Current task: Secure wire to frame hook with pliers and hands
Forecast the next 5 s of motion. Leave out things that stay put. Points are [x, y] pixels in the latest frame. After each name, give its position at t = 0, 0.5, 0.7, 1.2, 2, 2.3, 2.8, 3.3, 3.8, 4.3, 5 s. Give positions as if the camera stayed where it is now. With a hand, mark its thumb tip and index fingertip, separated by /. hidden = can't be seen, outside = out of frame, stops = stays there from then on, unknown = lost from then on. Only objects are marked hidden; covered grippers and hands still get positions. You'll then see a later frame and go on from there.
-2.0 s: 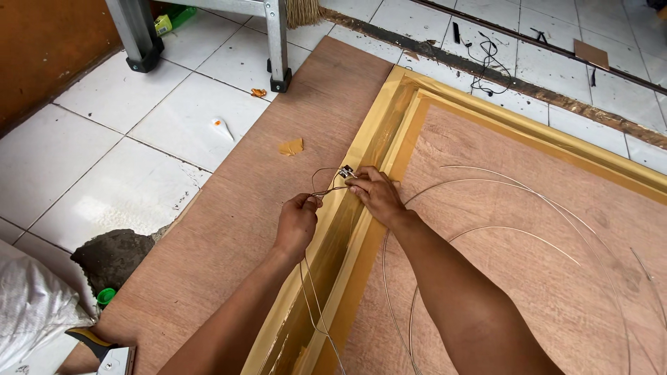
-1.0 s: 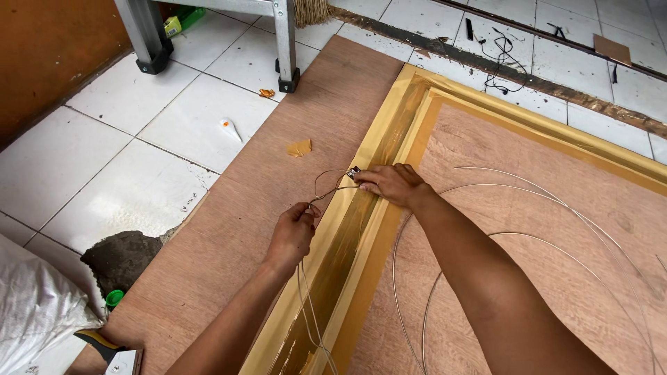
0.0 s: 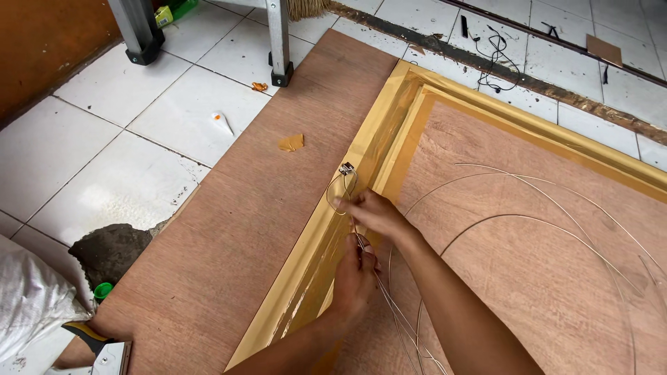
long coiled metal wire: [409, 210] [416, 195] [413, 198] [410, 201] [399, 204] [402, 198] [404, 193] [400, 249] [438, 299] outside outside
left hand: [368, 244]/[369, 247] [346, 201]/[359, 206] [348, 203]/[357, 207] [346, 179]/[356, 185] [333, 182]/[341, 193] [340, 192]/[341, 200] [336, 211]/[337, 216] [360, 252]/[336, 230] outside outside outside
right hand: [340, 204]/[354, 199] [363, 199]/[358, 206] [361, 209]/[356, 220] [347, 216]/[341, 217] [322, 218]/[322, 223] [340, 186]/[342, 195] [347, 167]/[347, 185] [368, 304]/[374, 270] [379, 338]/[391, 290] outside outside

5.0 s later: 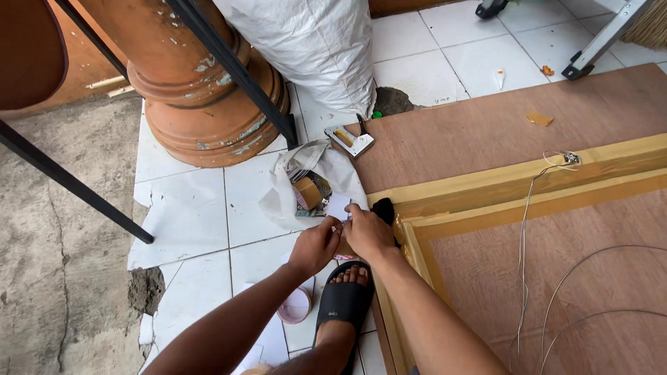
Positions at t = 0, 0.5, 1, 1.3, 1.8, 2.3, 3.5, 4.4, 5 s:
thin white tape roll: hidden [261, 310] [289, 307] hidden hidden hidden hidden hidden hidden
left hand: [337, 234]/[337, 229] [252, 300]/[257, 295] [271, 325]/[272, 317] [351, 284]/[353, 275] [444, 357]/[443, 343] outside outside [630, 41]/[598, 67] outside
right hand: [348, 223]/[349, 211] [256, 320]/[262, 309] [263, 295]/[269, 287] [353, 265]/[357, 261] [484, 337]/[481, 335] outside outside outside outside

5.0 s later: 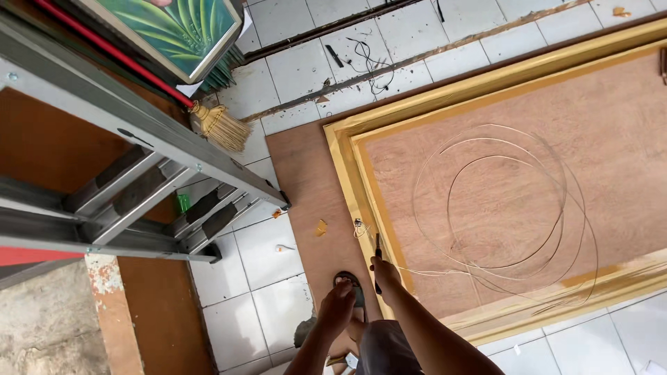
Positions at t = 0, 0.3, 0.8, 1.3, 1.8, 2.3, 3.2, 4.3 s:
long coiled metal wire: [459, 266] [459, 266] [459, 266] [459, 266] [471, 264] [472, 266] [474, 236] [465, 242]
black and orange pliers: [378, 255] [370, 252] [357, 255] [352, 249] stops
left hand: [351, 292]/[351, 282] [317, 285]/[319, 281] [311, 251]/[315, 251] [333, 221]/[336, 220] [359, 230]/[377, 226] [361, 230]/[381, 221] [366, 229]/[379, 218] [375, 221]/[383, 220]
right hand: [373, 260]/[370, 271] [364, 255]/[358, 266] [355, 261]/[358, 262] [349, 256]/[353, 252] [373, 235]/[382, 230] [376, 230]/[378, 237] [379, 216]/[391, 220] [389, 218]/[399, 218]

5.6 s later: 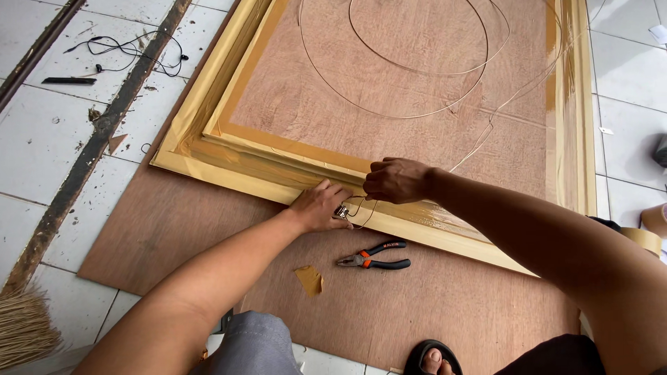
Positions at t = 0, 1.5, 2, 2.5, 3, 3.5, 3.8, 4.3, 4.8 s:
long coiled metal wire: [479, 109] [463, 110] [445, 106] [464, 110] stops
left hand: [352, 225]/[350, 198] [358, 192]/[348, 207] [355, 195]/[351, 196] [338, 205]/[342, 186] [319, 198]/[331, 185] stops
right hand: [366, 200]/[374, 194] [360, 195]/[364, 180] [363, 192]/[361, 178] [377, 205]/[371, 191] [379, 158]/[376, 150] [390, 157]/[381, 146] [391, 156]/[380, 146] [392, 155]/[381, 145] [386, 159]/[386, 156]

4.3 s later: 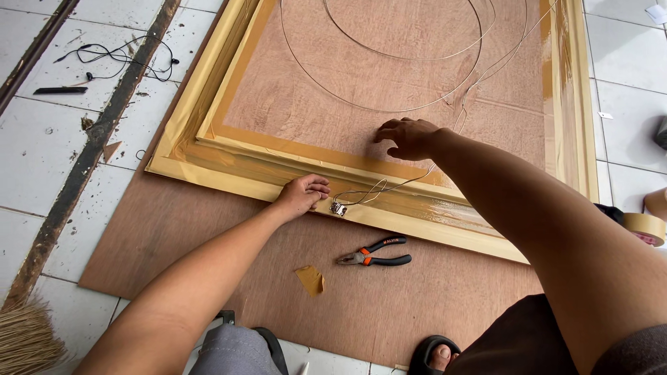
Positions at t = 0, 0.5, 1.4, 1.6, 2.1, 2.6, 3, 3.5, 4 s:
long coiled metal wire: [463, 99] [463, 99] [470, 103] [467, 112] [452, 106] [473, 112] [459, 101] [457, 101] [465, 122]
left hand: [317, 197]/[328, 183] [317, 197]/[328, 182] [338, 195]/[340, 195] [327, 194]/[327, 195] [319, 200]/[310, 202] [320, 199]/[315, 197] [326, 198]/[324, 206] [336, 197]/[330, 204] [352, 192]/[339, 195]
right hand: [389, 151]/[377, 142] [382, 156]/[383, 153] [373, 203]/[375, 201] [361, 207]/[361, 199] [358, 201]/[360, 203] [361, 204]/[357, 201] [354, 203]/[350, 198] [354, 203]/[362, 201] [357, 216]/[371, 223]

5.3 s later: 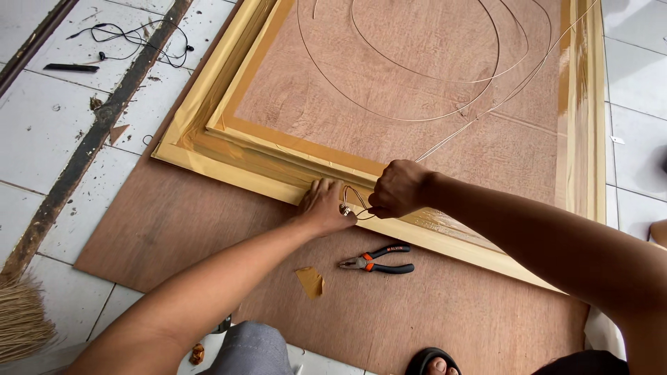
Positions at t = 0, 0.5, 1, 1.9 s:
long coiled metal wire: [474, 117] [478, 118] [475, 84] [444, 75]
left hand: [357, 214]/[339, 181] [362, 210]/[350, 193] [352, 199]/[347, 193] [377, 191]/[364, 189]
right hand: [374, 211]/[384, 199] [372, 210]/[382, 197] [380, 180]/[388, 167] [371, 190]/[377, 199]

